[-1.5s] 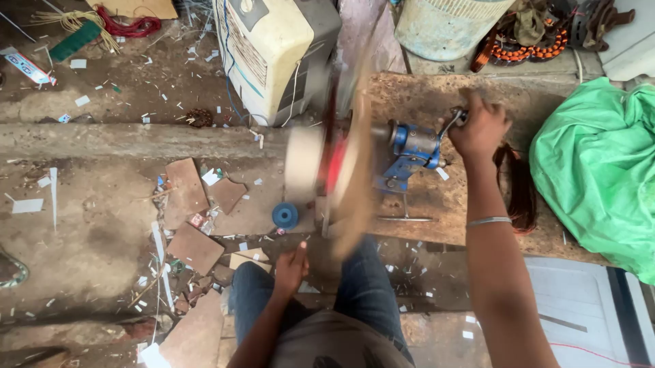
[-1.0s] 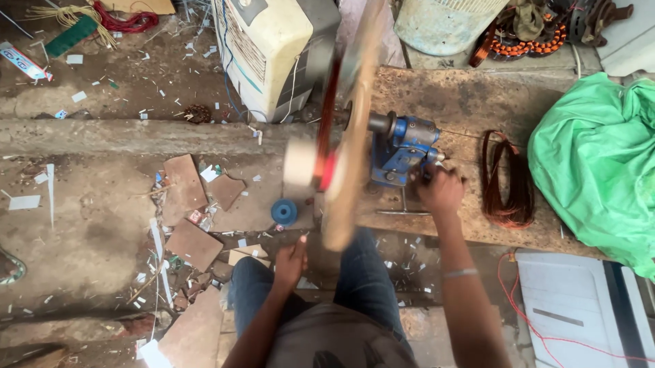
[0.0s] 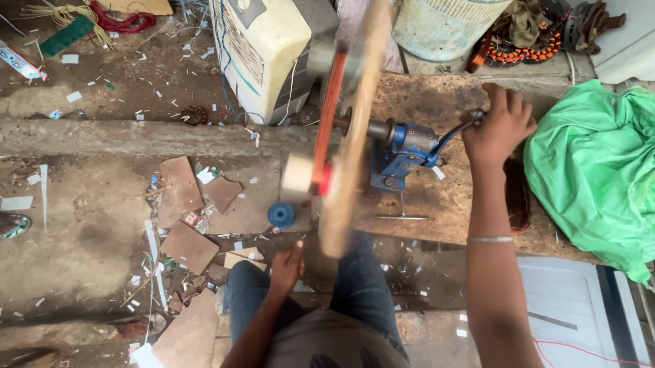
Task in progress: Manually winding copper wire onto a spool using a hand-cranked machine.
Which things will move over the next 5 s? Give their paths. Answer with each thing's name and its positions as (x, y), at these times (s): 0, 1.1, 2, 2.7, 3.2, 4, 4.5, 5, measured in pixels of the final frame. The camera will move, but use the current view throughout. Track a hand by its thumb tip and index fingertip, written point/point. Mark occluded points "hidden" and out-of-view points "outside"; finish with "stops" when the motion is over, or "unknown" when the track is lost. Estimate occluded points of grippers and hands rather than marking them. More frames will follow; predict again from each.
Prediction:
blue crank with black handle: (463, 124) (443, 207) (435, 139) (434, 206) (465, 136) (422, 175) (452, 190) (456, 118)
right hand: (472, 111)/(487, 91) (453, 203)/(456, 204) (429, 152)/(438, 109) (442, 208)/(442, 201) (484, 122)/(491, 84) (420, 200)/(423, 184) (472, 185)/(465, 174) (456, 111)/(475, 83)

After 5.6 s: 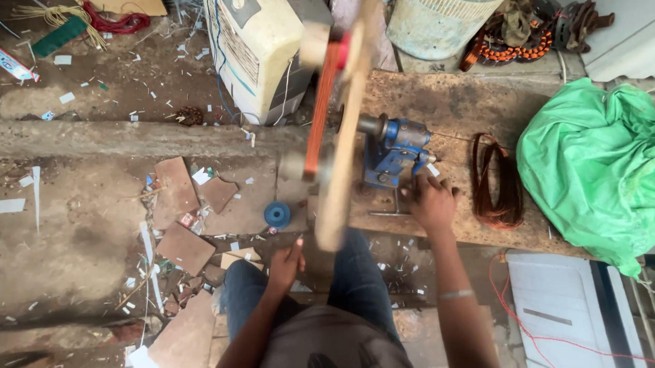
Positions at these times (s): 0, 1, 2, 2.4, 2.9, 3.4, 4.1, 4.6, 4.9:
blue crank with black handle: (417, 176) (451, 110) (448, 186) (459, 120) (428, 152) (419, 173) (429, 183) stops
wooden winding arm with two spools: (348, 125) (352, 125) (347, 123) (352, 124) (349, 125) (350, 123) (350, 127) (352, 125) (360, 109)
copper wire coil: (321, 108) (326, 114) (321, 107) (324, 116) (321, 117) (324, 106) (320, 119) (315, 130) hidden
left hand: (300, 242)/(302, 265) (300, 242)/(302, 265) (301, 242)/(298, 265) (302, 240)/(300, 261) (291, 241)/(291, 263) (307, 203)/(306, 220) (301, 223)/(300, 249) (323, 147)/(331, 101) (336, 118)/(336, 106)
right hand: (406, 189)/(417, 184) (451, 114)/(454, 104) (466, 186)/(463, 184) (466, 107)/(475, 107) (418, 160)/(435, 135) (408, 188)/(420, 175) (393, 165)/(387, 152) (405, 110)/(404, 105) (276, 211)/(255, 188)

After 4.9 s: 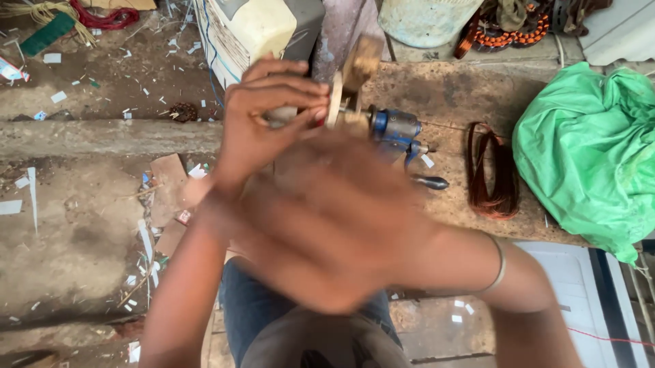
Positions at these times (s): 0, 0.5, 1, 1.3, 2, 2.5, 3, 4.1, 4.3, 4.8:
wooden winding arm with two spools: (350, 102) (365, 31) (369, 43) (333, 119) (338, 120) (347, 104) (347, 130) stops
left hand: (326, 111)/(325, 99) (286, 99)/(286, 79) (276, 101)/(285, 67) (275, 105)/(284, 82) (282, 103)/(283, 93) (280, 111)/(283, 105) (339, 154)/(323, 174) (298, 146)/(304, 148) (284, 160)/(277, 153) (343, 267)/(342, 262)
right hand: (260, 210)/(236, 187) (308, 101)/(306, 81) (291, 99)/(277, 93) (298, 82)/(296, 49) (296, 90)/(302, 55) (320, 154)/(344, 136) (445, 254)/(434, 262) (378, 150)/(372, 152) (330, 220)/(335, 224) (355, 279)/(389, 187)

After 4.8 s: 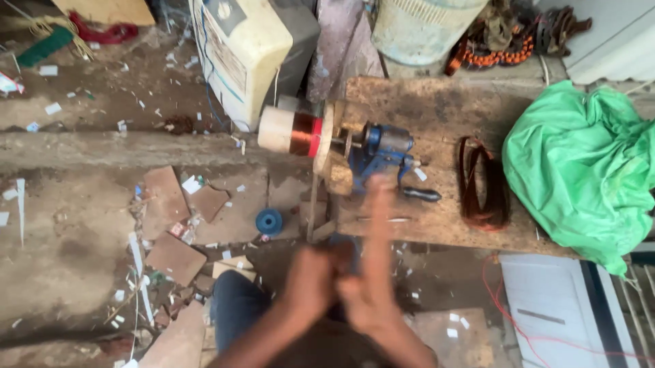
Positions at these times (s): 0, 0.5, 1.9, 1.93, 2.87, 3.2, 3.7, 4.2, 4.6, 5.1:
copper wire coil: (302, 133) (302, 133) (292, 95) (293, 96) (275, 100) (222, 169) (330, 227) (263, 193) (340, 232) (350, 205)
left hand: (339, 274)/(338, 269) (337, 277)/(337, 269) (323, 16)/(304, 56) (323, 18)/(303, 59) (265, 19)/(265, 40) (178, 147)/(194, 182) (323, 198)/(320, 197) (309, 207)/(317, 198) (326, 193)/(324, 194) (331, 209)/(338, 199)
right hand: (351, 282)/(384, 193) (313, 259)/(338, 204) (295, 144)/(278, 140) (297, 146)/(281, 143) (276, 153)/(274, 151) (297, 188)/(295, 173) (341, 208)/(344, 201) (341, 204)/(333, 188) (342, 181)/(343, 189) (363, 189)/(364, 188)

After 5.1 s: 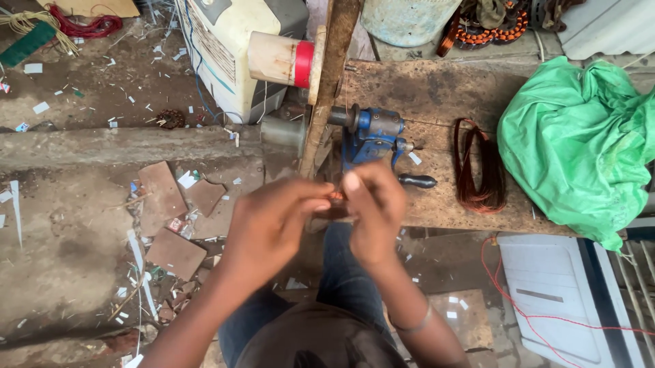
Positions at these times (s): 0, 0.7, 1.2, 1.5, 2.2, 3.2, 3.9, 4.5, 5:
blue crank with black handle: (404, 178) (404, 178) (404, 178) (404, 178) (404, 178) (409, 193) (433, 163) (440, 109) (417, 125)
copper wire coil: (333, 204) (313, 232) (294, 251) (309, 223) (507, 139) (445, 133) stops
left hand: (322, 204)/(329, 194) (292, 196)/(310, 190) (297, 202)/(302, 204) (285, 204)/(295, 205) (262, 139)/(263, 120) (289, 237)/(298, 251) (296, 243)/(303, 255) stops
right hand: (355, 181)/(357, 181) (328, 190)/(328, 178) (318, 199)/(319, 203) (326, 225)/(319, 222) (537, 187)/(525, 179) (410, 202)/(416, 201) (460, 155)/(455, 144) (444, 89)/(449, 81) (422, 127)/(418, 108)

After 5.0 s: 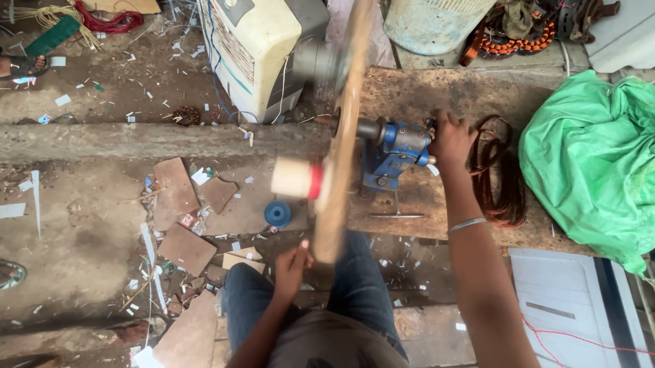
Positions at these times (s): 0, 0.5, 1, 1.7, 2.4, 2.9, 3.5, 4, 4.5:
blue crank with black handle: (433, 133) (419, 172) (441, 205) (453, 110) (418, 183) (456, 183) (448, 107) (425, 166) (444, 203)
wooden winding arm with two spools: (346, 128) (347, 126) (345, 133) (351, 124) (350, 127) (362, 134) (350, 126) (347, 126) (353, 131)
thin copper wire coil: hidden (324, 98) (322, 121) (323, 114) (323, 116) (323, 118) (322, 122) (321, 115) (324, 111)
right hand: (438, 135)/(435, 115) (411, 183)/(421, 174) (450, 199)/(455, 193) (455, 113)/(464, 95) (417, 196)/(423, 190) (473, 170)/(470, 173) (446, 121)/(461, 92) (410, 184)/(430, 162) (454, 196)/(462, 196)

